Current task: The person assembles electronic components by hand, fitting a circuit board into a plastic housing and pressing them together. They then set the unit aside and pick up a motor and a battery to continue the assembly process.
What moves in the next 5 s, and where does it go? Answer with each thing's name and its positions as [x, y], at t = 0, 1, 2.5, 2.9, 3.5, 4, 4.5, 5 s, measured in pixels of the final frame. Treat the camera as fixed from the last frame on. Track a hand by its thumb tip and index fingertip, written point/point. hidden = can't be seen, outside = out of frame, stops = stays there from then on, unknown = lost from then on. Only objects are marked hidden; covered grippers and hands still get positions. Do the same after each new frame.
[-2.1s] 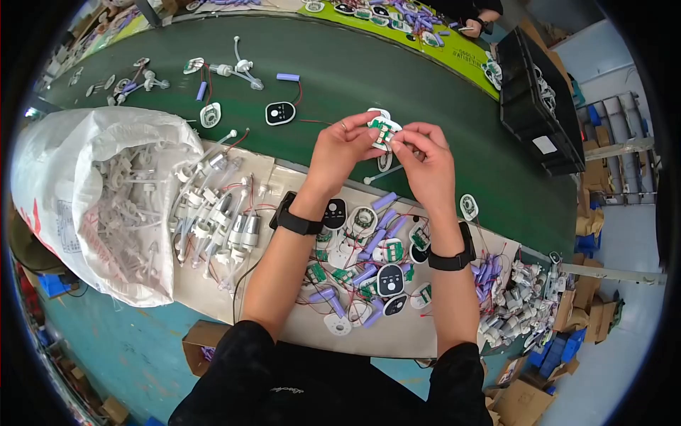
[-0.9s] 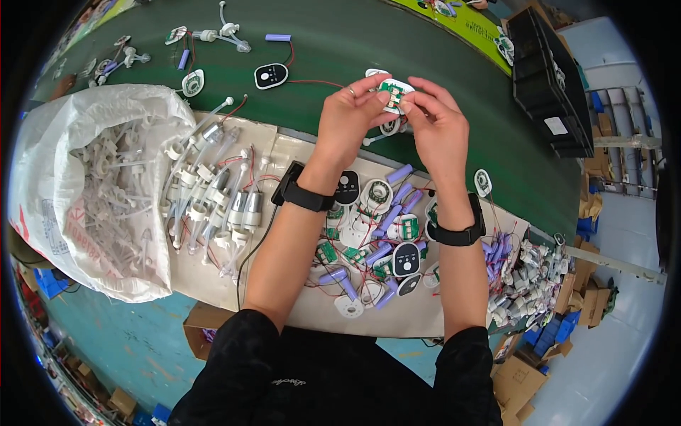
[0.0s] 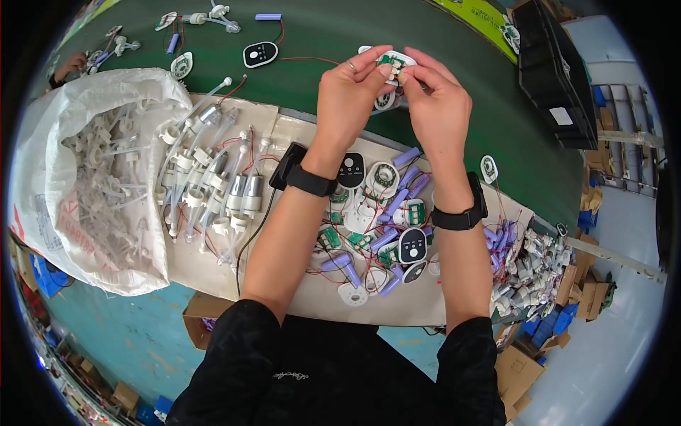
white housing with green circuit board: [395, 67] [401, 87] [381, 19] stops
pump motor with clear tubes: [389, 101] [399, 114] [387, 68] stops
black-faced housing with circuit board: [260, 54] [260, 54] [260, 54] [260, 54] [260, 54] [255, 45] [345, 33] [384, 52]
purple battery: [268, 17] [268, 17] [268, 17] [268, 17] [268, 17] [268, 17] [326, 46] [387, 87]
pump motor with clear tubes: [252, 195] [252, 195] [248, 199] [265, 183] [291, 205] [482, 119] hidden hidden
left hand: [391, 68]/[390, 51] [384, 79]/[386, 68] [228, 249]/[214, 237] [250, 258]/[239, 242] [255, 218]/[251, 197] [260, 59]/[246, 42] [354, 24]/[341, 20] [379, 44]/[388, 35]
right hand: [407, 75]/[406, 69] [413, 91]/[412, 86] [264, 203]/[246, 197] [276, 175]/[296, 151] [265, 185]/[259, 175] [467, 49]/[455, 59] [440, 76]/[433, 70] [430, 61]/[420, 58]

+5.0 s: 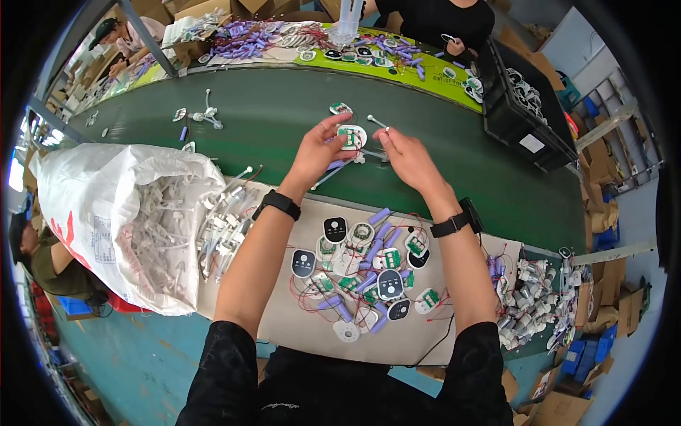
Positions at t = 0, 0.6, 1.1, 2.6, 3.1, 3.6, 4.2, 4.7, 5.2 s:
black-faced housing with circuit board: [351, 137] [346, 136] [350, 135] [337, 144] stops
left hand: [346, 132]/[353, 123] [354, 139]/[353, 140] [362, 152]/[364, 140] [347, 141]/[349, 144] [334, 141]/[335, 131] [336, 144]/[333, 131] [335, 142]/[332, 130] [332, 143]/[328, 132] [329, 142]/[326, 130]
right hand: [384, 136]/[379, 135] [367, 150]/[372, 150] [371, 159]/[378, 146] [356, 146]/[356, 139] [353, 146]/[354, 139] [350, 145]/[350, 137] [350, 140]/[348, 134] stops

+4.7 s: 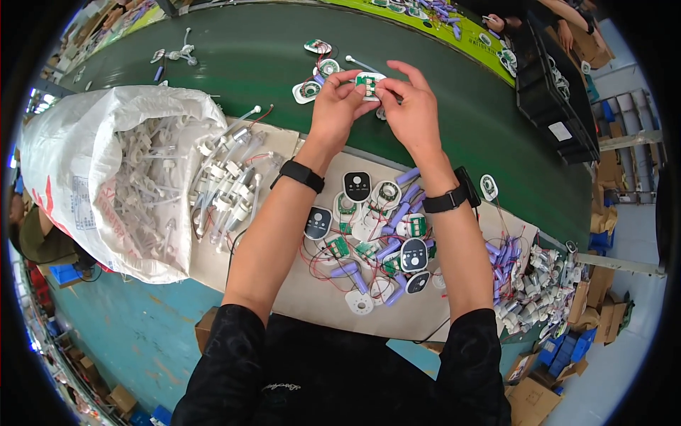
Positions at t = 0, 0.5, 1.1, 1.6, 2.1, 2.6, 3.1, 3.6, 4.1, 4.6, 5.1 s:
black-faced housing with circuit board: [369, 86] [368, 85] [368, 86] [364, 56] [315, 57] stops
purple battery: hidden hidden hidden [338, 102] [309, 107] stops
pump motor with clear tubes: hidden hidden hidden [371, 90] [352, 88] stops
pump motor with clear tubes: hidden hidden hidden hidden [245, 252] [250, 242] [273, 286] [482, 325] [540, 353] [540, 342] [565, 320]
black-faced housing with circuit board: hidden hidden hidden hidden hidden [445, 210] [445, 210] [445, 210] [442, 212] [485, 170] [543, 103]
tangle of housings and purple batteries: hidden hidden hidden hidden hidden hidden hidden hidden hidden [452, 243] [475, 199]
left hand: [363, 88]/[358, 76] [360, 86]/[356, 72] [362, 86]/[359, 74] [358, 54]/[357, 43] [307, 22]/[303, 16] [274, 233]/[251, 223] [276, 277]/[258, 255] [323, 214]/[320, 199] [432, 218]/[448, 201] [488, 166]/[483, 159] [547, 102]/[541, 94]
right hand: [382, 89]/[380, 83] [381, 89]/[377, 81] [377, 89]/[374, 84] [416, 79]/[420, 64] [479, 296]/[483, 271] [311, 333]/[307, 315] [271, 252]/[274, 229] [507, 303]/[504, 286] [554, 362]/[567, 331] [550, 347]/[560, 315] [572, 318]/[580, 283]

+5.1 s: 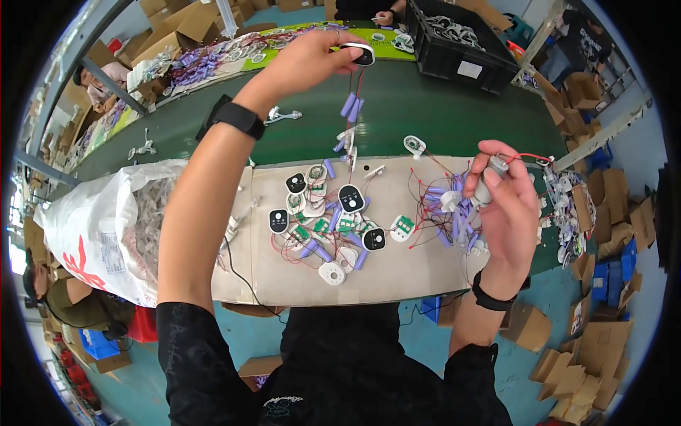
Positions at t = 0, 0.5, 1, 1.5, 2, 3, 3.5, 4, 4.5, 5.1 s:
pump motor with clear tubes: [490, 181] [475, 170] [480, 103] hidden hidden hidden hidden hidden hidden hidden
black-faced housing with circuit board: [358, 53] [347, 23] [337, 27] [300, 89] [308, 119] [318, 116] [321, 117] [318, 117] [317, 117] [312, 121]
tangle of housings and purple batteries: [348, 141] [352, 120] [348, 99] [330, 96] stops
left hand: [359, 50]/[365, 48] [355, 28]/[355, 19] [353, 32]/[345, 24] [303, 92]/[300, 81] [308, 121]/[306, 109] [314, 124]/[321, 119] [323, 121]/[325, 121] [312, 120]/[312, 108] [312, 120]/[312, 107] [305, 123]/[305, 111]
right hand: [493, 173]/[482, 142] [470, 164]/[463, 139] [480, 73]/[462, 71] [395, 95]/[395, 97] [366, 106]/[368, 107] [337, 115]/[342, 117] [331, 118]/[331, 114] [329, 116]/[329, 113] [325, 117]/[322, 113] [320, 121]/[319, 116]

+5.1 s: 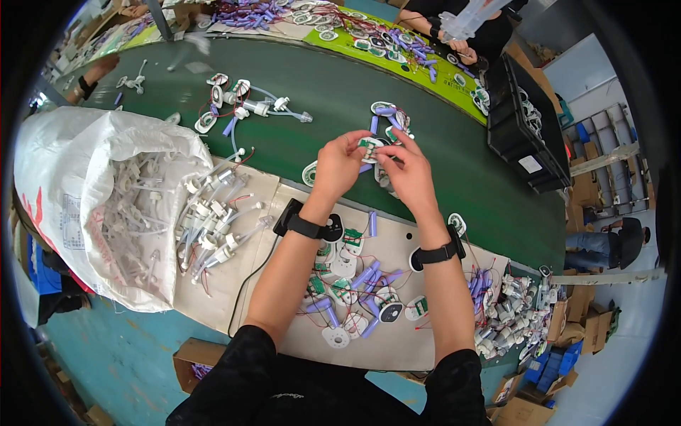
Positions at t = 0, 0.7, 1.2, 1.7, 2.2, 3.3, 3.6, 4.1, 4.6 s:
pump motor with clear tubes: hidden [354, 178] [297, 157] stops
black-faced housing with circuit board: [370, 149] [313, 141] [298, 142] stops
pump motor with clear tubes: hidden hidden hidden [243, 272] [339, 170] [443, 185] hidden hidden hidden
white housing with green circuit board: hidden [372, 168] [372, 168] [372, 168] hidden [357, 150] [362, 149] [366, 147] [368, 149]
left hand: [362, 147]/[367, 132] [310, 136]/[313, 123] [201, 206]/[199, 197] [193, 260]/[194, 251] [240, 244]/[238, 225] [362, 161]/[355, 138] [364, 150]/[368, 140] [370, 147]/[371, 145] [369, 147]/[371, 147]
right hand: [383, 157]/[382, 149] [385, 183]/[384, 174] [264, 249]/[253, 238] [256, 265]/[239, 257] [344, 176]/[327, 143] [433, 141]/[433, 135] [415, 145]/[405, 132] [395, 154]/[390, 145] [384, 151]/[383, 146]

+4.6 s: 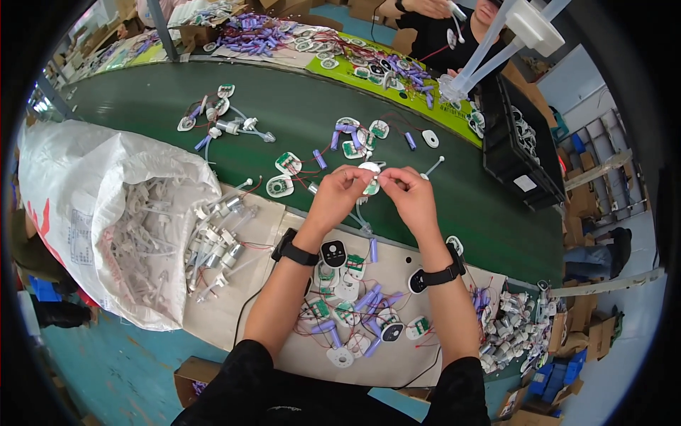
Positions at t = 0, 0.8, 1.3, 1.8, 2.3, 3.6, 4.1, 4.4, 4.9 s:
tangle of housings and purple batteries: [352, 138] [352, 138] [352, 138] [352, 138] [334, 137] [310, 127] [302, 132] stops
pump motor with clear tubes: hidden hidden hidden hidden [465, 236] [504, 299] [500, 298] [497, 259] [392, 213]
white housing with green circuit board: [368, 179] [364, 171] [349, 169] [349, 165] [313, 132] hidden [248, 82] [304, 94] [346, 149]
left hand: [369, 178]/[371, 177] [360, 175]/[357, 156] [345, 170]/[347, 156] [337, 163]/[341, 149] [300, 129]/[304, 117] [272, 57]/[275, 46] [238, 80]/[239, 75] [293, 91]/[296, 82] [333, 146]/[335, 136]
right hand: [383, 181]/[382, 176] [386, 177]/[386, 175] [374, 174]/[373, 170] [365, 168]/[364, 164] [498, 200]/[496, 189] [529, 280]/[530, 274] [528, 284]/[522, 283] [518, 218]/[516, 218] [358, 156]/[357, 151]

